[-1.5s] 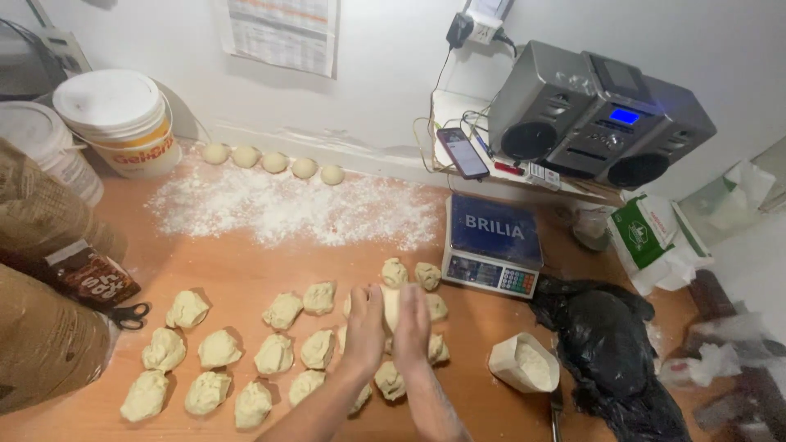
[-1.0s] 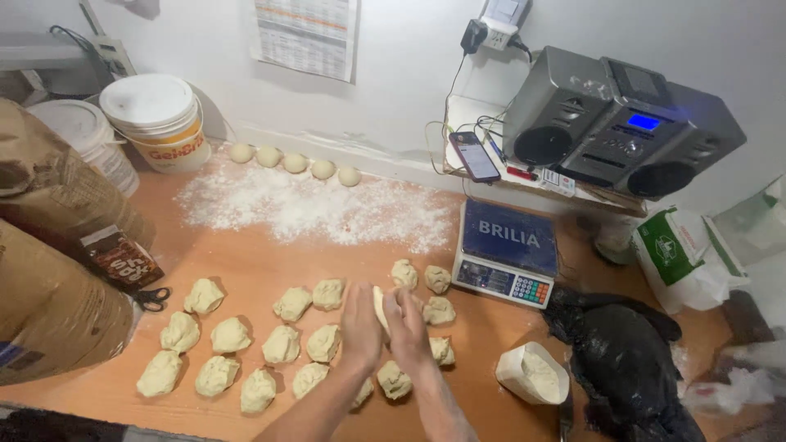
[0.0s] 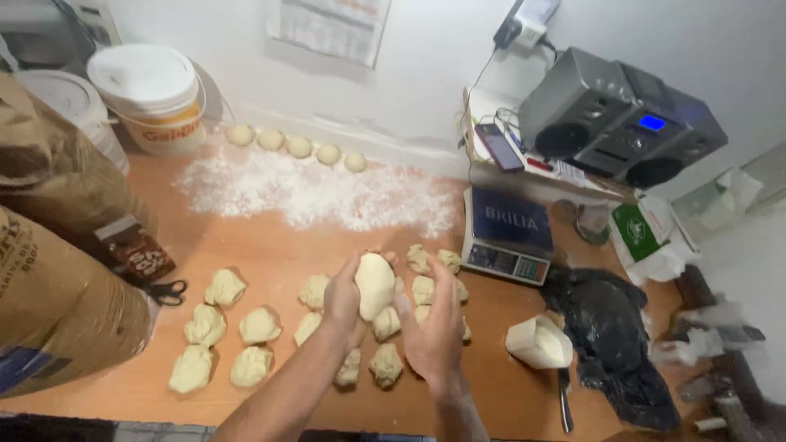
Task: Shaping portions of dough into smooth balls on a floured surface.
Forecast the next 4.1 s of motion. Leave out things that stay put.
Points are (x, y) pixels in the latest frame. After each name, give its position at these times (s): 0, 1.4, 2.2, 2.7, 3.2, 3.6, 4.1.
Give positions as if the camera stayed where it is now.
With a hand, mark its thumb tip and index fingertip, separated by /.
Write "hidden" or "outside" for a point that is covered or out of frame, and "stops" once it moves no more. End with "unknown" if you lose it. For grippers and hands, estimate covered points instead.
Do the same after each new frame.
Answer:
smooth pale dough ball: (373, 286) (515, 313) (499, 297) (478, 300) (471, 292) (461, 298) (479, 289)
left hand: (361, 263)/(393, 260) (477, 237)/(523, 226) (463, 233)/(504, 224) (439, 226)/(480, 211) (439, 226)/(475, 215) (428, 228)/(466, 217) (430, 239)/(473, 223)
right hand: (400, 295)/(416, 266) (496, 324)/(519, 282) (481, 320)/(498, 273) (453, 316)/(477, 271) (445, 315)/(472, 260) (448, 317)/(465, 267) (460, 317)/(473, 261)

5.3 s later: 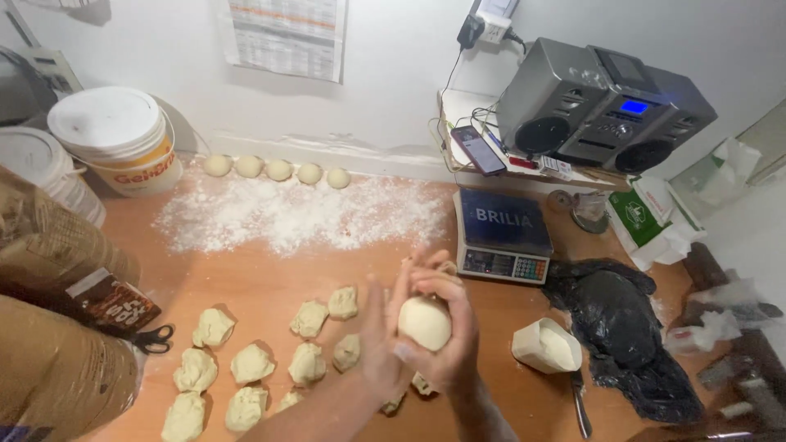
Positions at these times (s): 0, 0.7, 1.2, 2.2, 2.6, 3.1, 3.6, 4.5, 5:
smooth pale dough ball: (424, 323) (450, 361) (572, 371) (588, 397) (502, 401) (410, 371) (380, 228) (358, 189) (361, 184)
pale dough portion: (343, 302) (343, 302) (343, 302) (343, 302) (343, 302) (343, 302) (343, 302) (343, 302) (327, 306)
left hand: (354, 273)/(417, 243) (395, 279)/(452, 260) (475, 305)/(516, 280) (512, 326)/(514, 302) (389, 340)/(389, 322) (373, 364)/(379, 364) (307, 353)/(305, 340) (280, 384)/(282, 373) (288, 345)/(292, 339)
right hand: (381, 351)/(409, 296) (414, 375)/(442, 318) (509, 388)/(522, 335) (586, 394)/(575, 358) (477, 398)/(500, 378) (419, 366)/(411, 349) (388, 231)/(388, 220) (363, 208)/(372, 187) (326, 336)/(329, 315)

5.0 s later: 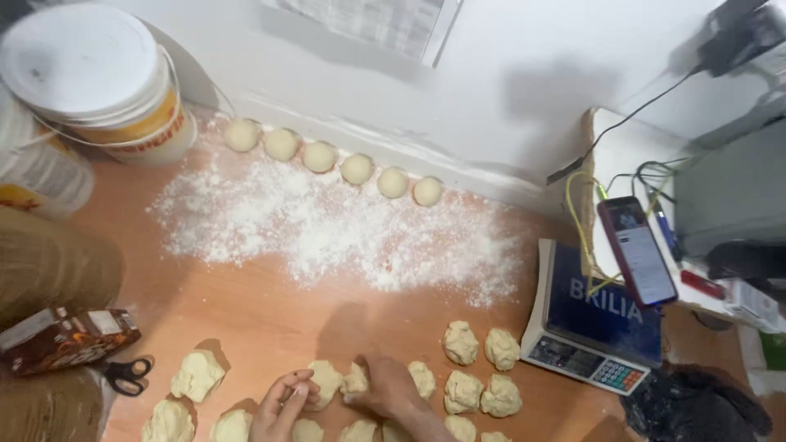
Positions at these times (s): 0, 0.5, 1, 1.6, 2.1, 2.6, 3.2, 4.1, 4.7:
pale dough portion: (357, 382) outside outside outside outside outside outside outside outside
left hand: (299, 381)/(306, 368) (366, 394)/(375, 386) outside outside outside outside outside outside outside
right hand: (348, 391)/(357, 355) outside/(408, 429) outside outside outside outside outside outside outside

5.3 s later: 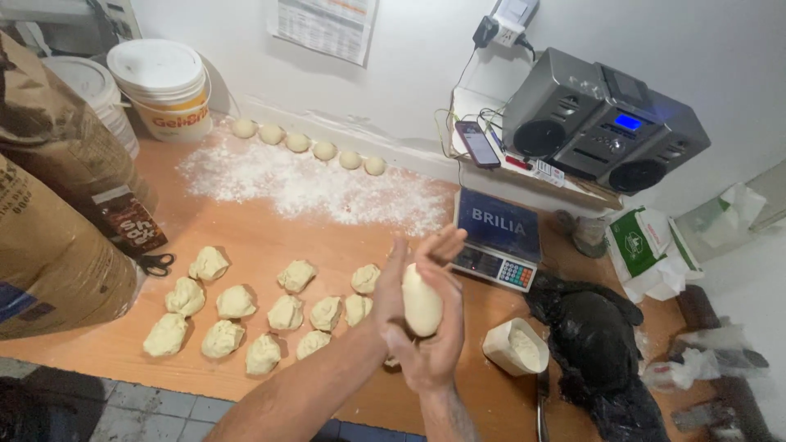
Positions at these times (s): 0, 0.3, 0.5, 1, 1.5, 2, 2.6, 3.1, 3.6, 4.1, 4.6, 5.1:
pale dough portion: (421, 301) (437, 296) (452, 307) (436, 319) (454, 316) (440, 332) (432, 331) (436, 306) (399, 325) (377, 315) (396, 324) (499, 329)
left hand: (401, 243)/(454, 237) (408, 241)/(462, 233) (398, 238)/(453, 223) (417, 242)/(456, 237) (411, 260)/(454, 252) (417, 247)/(461, 238) (410, 244)/(453, 240) (395, 254)/(438, 243) (368, 233)/(421, 215) (366, 239)/(420, 231) (351, 254)/(416, 249) (406, 245)/(440, 240)
right hand: (400, 309)/(438, 273) (413, 311)/(447, 268) (419, 316)/(448, 273) (420, 328)/(445, 284) (421, 334)/(443, 291) (422, 355)/(452, 301) (412, 340)/(439, 293) (402, 327)/(431, 285) (367, 348)/(404, 291) (340, 340)/(392, 279) (346, 350)/(392, 293) (525, 337)/(518, 307)

